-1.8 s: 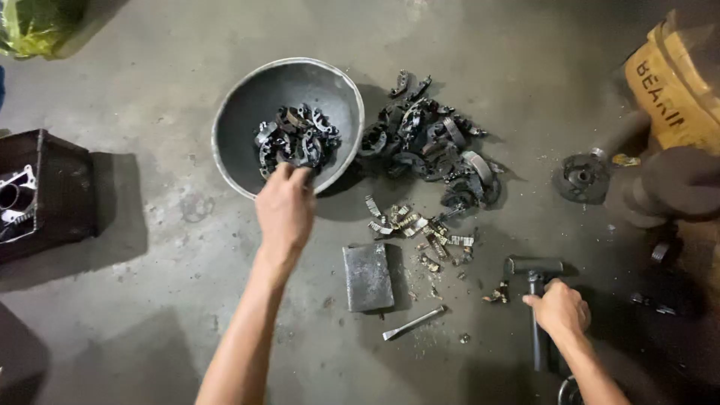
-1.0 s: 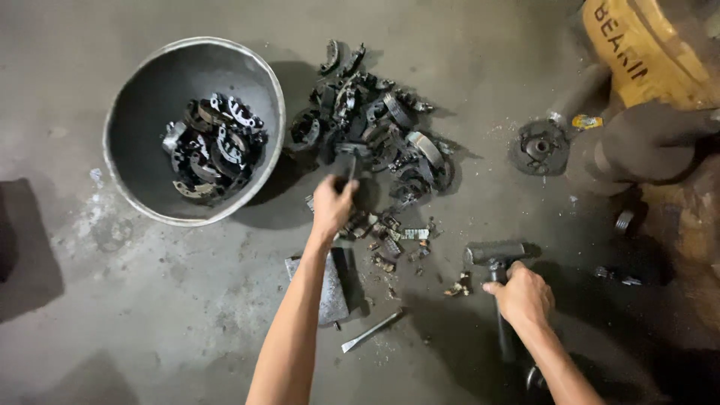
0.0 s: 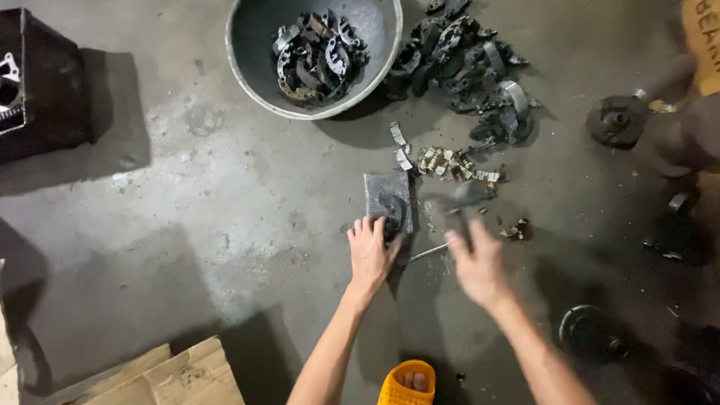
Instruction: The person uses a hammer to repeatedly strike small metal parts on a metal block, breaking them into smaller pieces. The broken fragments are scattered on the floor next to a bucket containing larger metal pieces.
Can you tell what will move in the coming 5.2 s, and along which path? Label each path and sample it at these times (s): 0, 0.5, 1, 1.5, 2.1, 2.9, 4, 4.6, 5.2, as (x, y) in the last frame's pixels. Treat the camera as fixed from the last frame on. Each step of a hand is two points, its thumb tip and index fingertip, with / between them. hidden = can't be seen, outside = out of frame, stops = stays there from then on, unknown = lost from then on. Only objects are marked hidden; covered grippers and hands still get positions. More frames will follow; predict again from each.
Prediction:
T-shaped steel hammer: (464, 216) (436, 231) (421, 211) (427, 200) (443, 240) (421, 217) (491, 226) (523, 231) (525, 229)
curved dark brake shoe: (391, 214) (390, 204) (386, 211) (395, 210) (394, 218) (381, 216) (396, 225) (457, 189) (470, 200)
left hand: (402, 240)/(386, 221) (395, 224)/(387, 219) (393, 226)/(385, 222) (397, 229)/(390, 226) (385, 221)/(384, 226) (384, 225)/(378, 221) (390, 231)/(383, 227) (420, 195)/(428, 198) (429, 248)/(430, 247)
right hand: (451, 232)/(451, 238) (423, 241)/(429, 243) (409, 225)/(427, 221) (423, 213)/(427, 223) (434, 257)/(444, 274) (414, 226)/(424, 228) (479, 243)/(493, 240) (518, 250)/(531, 242) (523, 249)/(535, 241)

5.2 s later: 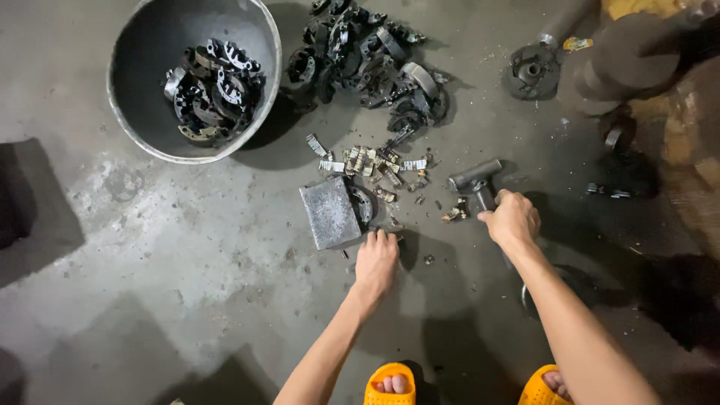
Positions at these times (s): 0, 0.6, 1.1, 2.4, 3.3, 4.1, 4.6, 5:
T-shaped steel hammer: (484, 196) (490, 205) (463, 229) (452, 225) (489, 211) (464, 224) (452, 239) (463, 242)
steel chisel: (377, 252) (379, 189) (381, 191) (399, 201) (394, 194) (360, 190) (354, 188) (356, 195)
left hand: (388, 245)/(389, 242) (387, 197)/(387, 189) (384, 200)/(386, 192) (390, 207)/(400, 205) (385, 208)/(394, 204) (366, 198)/(366, 194) (367, 224)/(356, 186) (371, 223)/(366, 197)
right hand: (486, 218)/(498, 206) (464, 212)/(465, 227) (441, 240)/(448, 247) (446, 238)/(450, 206) (476, 218)/(469, 212) (454, 234)/(466, 200) (448, 247)/(455, 223) (457, 255)/(459, 229)

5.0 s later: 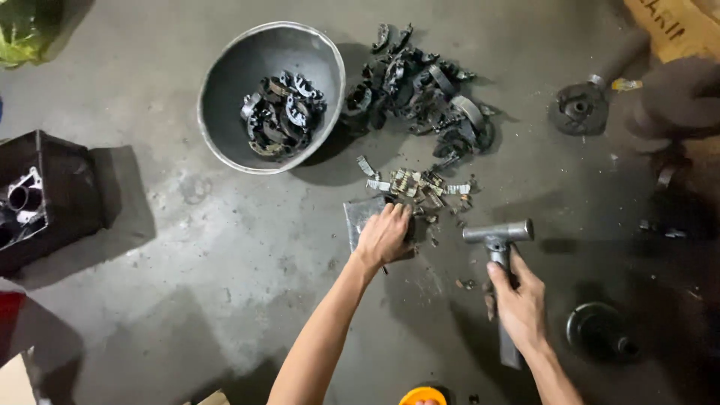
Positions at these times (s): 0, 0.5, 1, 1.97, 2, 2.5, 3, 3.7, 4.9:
T-shaped steel hammer: (499, 259) (496, 257) (495, 252) (487, 253) (487, 253) (459, 248) (482, 245) (487, 268) (459, 213)
steel chisel: (395, 208) (405, 193) (401, 205) (411, 218) (410, 218) (416, 224) (417, 222) (414, 198) (413, 208)
left hand: (408, 236)/(405, 210) (412, 209)/(409, 199) (411, 217)/(409, 209) (415, 229)/(414, 226) (415, 229)/(414, 225) (417, 232)/(420, 233) (411, 240)/(414, 234) (414, 207)/(416, 206) (404, 228)/(417, 211)
right hand: (492, 271)/(495, 246) (489, 265)/(497, 244) (488, 263)/(498, 235) (481, 262)/(489, 235) (481, 262)/(489, 235) (453, 259)/(459, 235) (470, 257)/(486, 234) (482, 280)/(493, 259) (456, 224)/(461, 200)

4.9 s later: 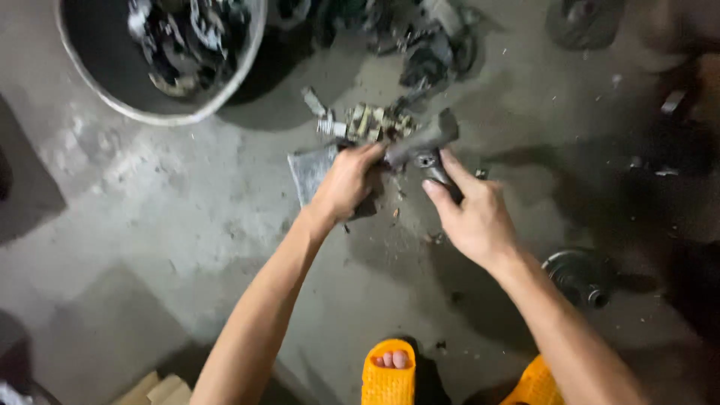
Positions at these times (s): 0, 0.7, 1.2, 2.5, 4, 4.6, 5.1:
T-shaped steel hammer: (435, 172) (528, 166) (521, 167) (523, 168) (481, 205) (482, 179) (460, 193)
steel chisel: (379, 158) (381, 248) (381, 248) (389, 234) (391, 170) (381, 169) (312, 156)
curved dark brake shoe: (354, 239) (354, 239) (343, 256) (357, 222) stops
left hand: (369, 183)/(384, 162) (383, 204)/(392, 180) (372, 203)/(372, 177) (399, 233)/(395, 229) (374, 178)/(393, 171) (375, 182)/(380, 180) (338, 154)/(335, 141)
right hand: (431, 187)/(440, 153) (520, 184)/(537, 173) (517, 183)/(533, 173) (516, 187)/(535, 176) (452, 199)/(464, 201) (459, 186)/(461, 194) (446, 205)/(449, 195)

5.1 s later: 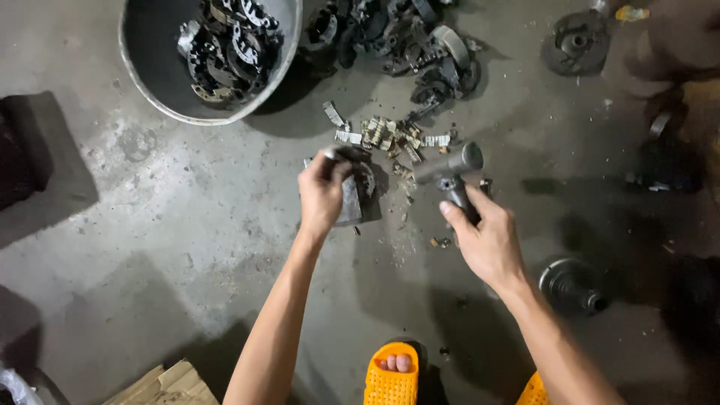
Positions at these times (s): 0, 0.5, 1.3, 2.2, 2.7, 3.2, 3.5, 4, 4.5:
T-shaped steel hammer: (458, 196) (443, 190) (446, 188) (418, 182) (456, 194) (463, 196) (459, 202) (465, 207) (461, 211)
steel chisel: (332, 160) (382, 160) (381, 159) (376, 174) (389, 215) (359, 167) (391, 177) (394, 179) (400, 188)
left hand: (353, 161)/(351, 150) (370, 180)/(386, 163) (365, 185)/(384, 163) (368, 188)/(383, 173) (376, 213)/(383, 197) (372, 173)/(371, 161) (393, 191)/(393, 187) (385, 197)/(391, 184) (376, 205)/(389, 196)
right hand: (445, 206)/(448, 198) (433, 199)/(432, 202) (437, 195)/(435, 201) (415, 190)/(417, 171) (448, 202)/(443, 202) (453, 203)/(449, 194) (451, 210)/(447, 212) (457, 214)/(452, 211) (454, 218)/(450, 223)

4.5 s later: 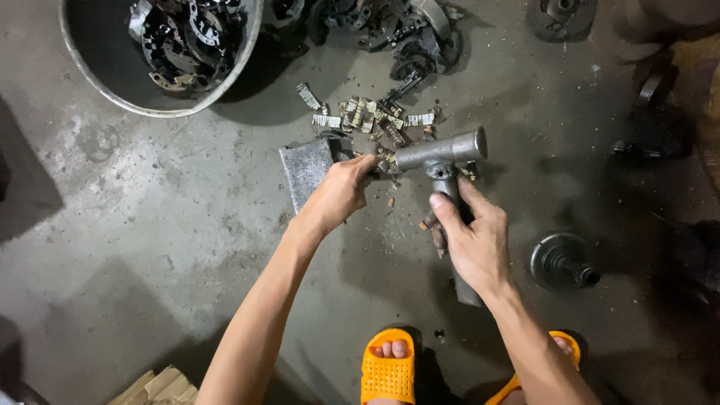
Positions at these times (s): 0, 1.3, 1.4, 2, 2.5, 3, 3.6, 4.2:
T-shaped steel hammer: (447, 189) (473, 200) (444, 196) (472, 176) (507, 158) (528, 160) (521, 157) (519, 152)
steel chisel: (378, 169) (391, 164) (388, 170) (371, 204) (366, 240) stops
curved dark brake shoe: (339, 170) (339, 170) (339, 170) (339, 170) (327, 183) (280, 233) (274, 217) hidden
left hand: (357, 188)/(370, 177) (367, 171)/(388, 169) (364, 177)/(386, 175) (368, 215)/(378, 206) (355, 172)/(359, 167) (320, 215)/(325, 205) (330, 203)/(333, 196) (400, 107)/(390, 84)
right hand: (439, 198)/(435, 203) (457, 197)/(455, 204) (433, 205)/(444, 187) (456, 185)/(472, 163) (499, 176)/(524, 157) (519, 172)/(541, 163) (512, 170)/(534, 162) (507, 168)/(527, 158)

